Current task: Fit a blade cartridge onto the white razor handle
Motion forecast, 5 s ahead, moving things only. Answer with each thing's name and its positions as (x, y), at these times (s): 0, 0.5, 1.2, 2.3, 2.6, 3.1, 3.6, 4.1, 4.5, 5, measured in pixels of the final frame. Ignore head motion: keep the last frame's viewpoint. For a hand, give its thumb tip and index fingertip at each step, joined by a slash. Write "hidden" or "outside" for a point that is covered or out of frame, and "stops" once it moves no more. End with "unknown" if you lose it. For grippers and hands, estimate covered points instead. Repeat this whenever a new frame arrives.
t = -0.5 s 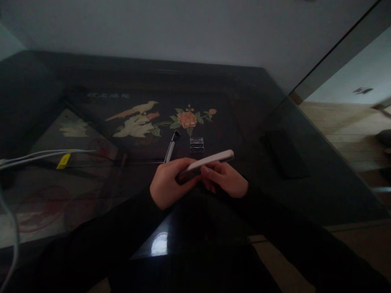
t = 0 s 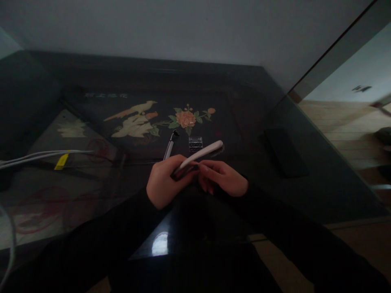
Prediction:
white toothbrush: (196, 156) (187, 147) (196, 158) (179, 152) (178, 149) (177, 144) (205, 163) (243, 143) (213, 149) (208, 163)
dark razor blade cartridge: (202, 160) (199, 163) hidden (200, 177) (200, 176) (197, 172) (196, 168) (195, 164) (195, 162) (198, 163)
left hand: (195, 170)/(196, 167) (197, 168)/(196, 162) (196, 172)/(197, 166) (202, 179)/(200, 174) (201, 179)/(199, 174) (200, 174)/(196, 171) (208, 187)/(205, 180) (203, 181)/(201, 176) (195, 165)/(196, 158) (198, 169)/(198, 161)
right hand: (198, 166)/(195, 177) (198, 165)/(200, 169) (200, 167)/(208, 173) (212, 177)/(190, 181) (211, 179)/(191, 180) (209, 167)/(193, 175) (199, 179)/(196, 169) (229, 152)/(223, 156) (205, 163)/(205, 155) (203, 166)/(202, 164)

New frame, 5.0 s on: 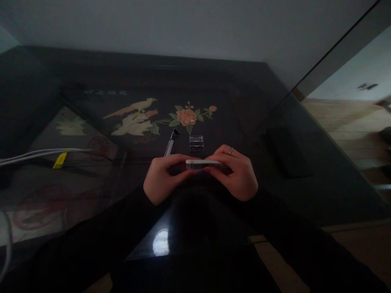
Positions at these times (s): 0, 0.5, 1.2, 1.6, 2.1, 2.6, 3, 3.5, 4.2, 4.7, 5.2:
white toothbrush: (209, 164) (226, 164) (213, 142) (207, 147) (205, 149) (203, 150) (200, 155) (199, 157) (202, 153) (198, 160) (203, 152)
dark razor blade cartridge: (198, 164) (202, 166) (190, 151) (179, 144) (178, 145) (177, 144) (177, 144) (178, 142) (177, 145) (179, 141) (177, 145)
left hand: (198, 169)/(198, 161) (198, 170)/(206, 167) (192, 162)/(195, 147) (180, 151)/(183, 141) (179, 151)/(181, 141) (178, 151)/(181, 140) (177, 148)/(183, 135) (177, 149)/(183, 136) (178, 151)/(184, 137) (176, 149)/(184, 137) (178, 153)/(183, 145)
right hand: (204, 167)/(202, 164) (205, 167)/(203, 164) (209, 160)/(207, 142) (211, 157)/(199, 140) (209, 158)/(197, 144) (209, 159)/(196, 144) (205, 165)/(192, 148) (204, 167)/(191, 150) (206, 164)/(195, 146) (204, 171)/(191, 155) (207, 163)/(197, 145)

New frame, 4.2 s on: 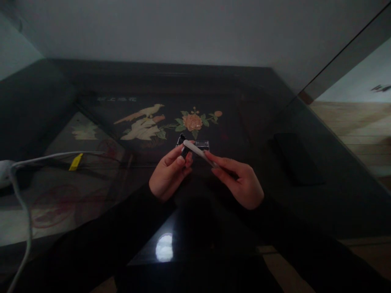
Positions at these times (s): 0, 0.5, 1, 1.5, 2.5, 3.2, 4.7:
white toothbrush: (209, 159) (205, 167) (210, 158) (210, 158) (210, 159) (204, 167) (206, 163)
left hand: (186, 158)/(191, 143) (184, 156)/(191, 143) (186, 159)/(190, 151) (185, 158)/(191, 148) (185, 159)/(190, 150) (184, 156)/(190, 143) (186, 159)/(191, 145)
right hand: (213, 170)/(202, 153) (211, 177)/(199, 161) (214, 169)/(204, 151) (214, 169)/(205, 152) (213, 170)/(204, 152) (209, 178)/(197, 161) (211, 173)/(200, 156)

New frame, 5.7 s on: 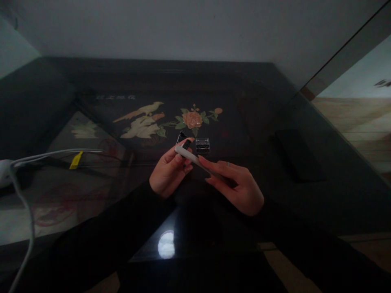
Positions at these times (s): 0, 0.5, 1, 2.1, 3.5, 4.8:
white toothbrush: (204, 165) (209, 156) (205, 164) (206, 161) (205, 166) (205, 165)
right hand: (208, 179)/(197, 159) (212, 168)/(203, 149) (209, 176)/(198, 157) (210, 174)/(199, 155) (208, 178)/(196, 160) (209, 176)/(196, 158)

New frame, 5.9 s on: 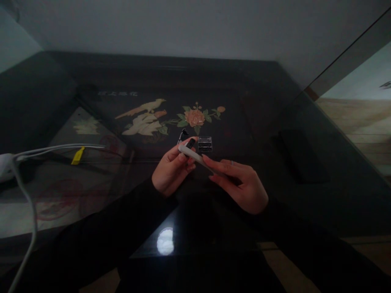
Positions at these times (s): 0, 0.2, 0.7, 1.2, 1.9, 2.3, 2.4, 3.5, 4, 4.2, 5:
white toothbrush: (208, 164) (208, 163) (213, 153) (207, 164) (213, 152) (208, 160) (207, 164) (210, 159) (209, 159) (212, 155) (207, 164)
right hand: (212, 177)/(199, 158) (213, 175)/(200, 157) (217, 166)/(206, 147) (212, 175)/(199, 157) (216, 166)/(208, 147) (212, 174)/(201, 156) (212, 176)/(199, 158) (213, 173)/(203, 154) (213, 172)/(201, 154) (215, 168)/(205, 149) (211, 177)/(199, 158)

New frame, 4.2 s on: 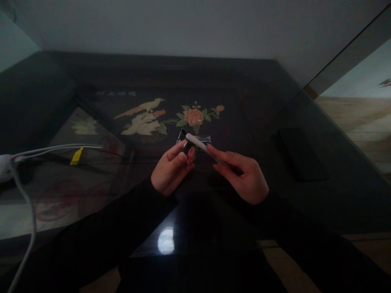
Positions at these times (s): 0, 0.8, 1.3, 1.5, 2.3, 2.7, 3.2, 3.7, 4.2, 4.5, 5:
white toothbrush: (211, 153) (206, 162) (211, 152) (212, 152) (208, 159) (213, 152) (207, 161) (211, 155) (210, 155) (207, 162) (213, 152)
right hand: (215, 166)/(205, 148) (211, 175)/(198, 156) (215, 166)/(206, 147) (215, 165)/(207, 146) (213, 171)/(201, 153) (216, 165)/(207, 145) (212, 172)/(200, 154) (215, 168)/(204, 149) (213, 168)/(203, 149) (212, 173)/(200, 156) (216, 164)/(206, 146)

